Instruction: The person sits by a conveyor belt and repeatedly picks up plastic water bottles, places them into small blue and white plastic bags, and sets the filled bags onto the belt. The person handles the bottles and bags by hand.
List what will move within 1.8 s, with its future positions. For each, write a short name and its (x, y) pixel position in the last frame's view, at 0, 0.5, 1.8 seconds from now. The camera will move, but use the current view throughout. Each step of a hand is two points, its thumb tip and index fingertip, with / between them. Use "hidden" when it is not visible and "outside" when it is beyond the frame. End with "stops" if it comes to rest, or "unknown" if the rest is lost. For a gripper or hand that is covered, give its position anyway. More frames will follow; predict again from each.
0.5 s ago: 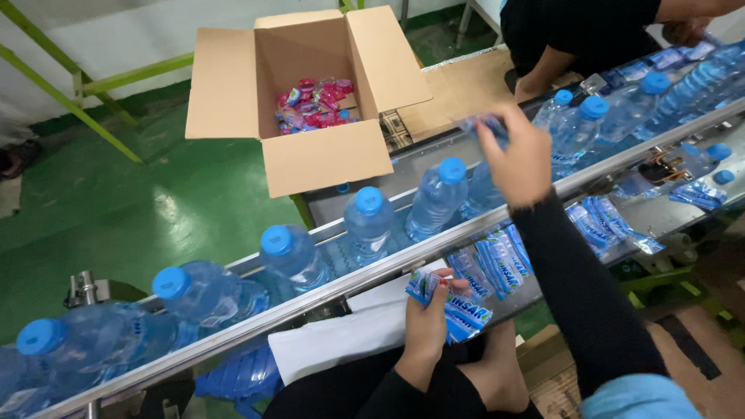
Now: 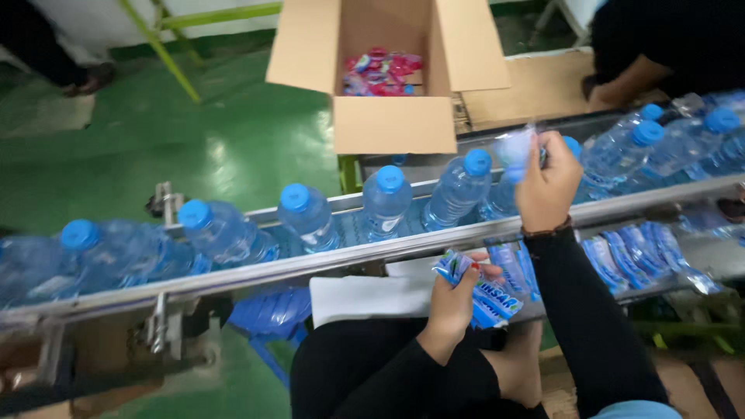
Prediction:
stack of blue and white plastic sleeves: (480, 291) (369, 319) (282, 329)
single blue and white plastic sleeve: (518, 151) (409, 136) (279, 242)
left hand: (475, 264)/(486, 256) (361, 295)/(372, 285) (273, 302)/(275, 294)
right hand: (535, 134)/(527, 157) (425, 130)/(430, 147) (270, 249)/(301, 186)

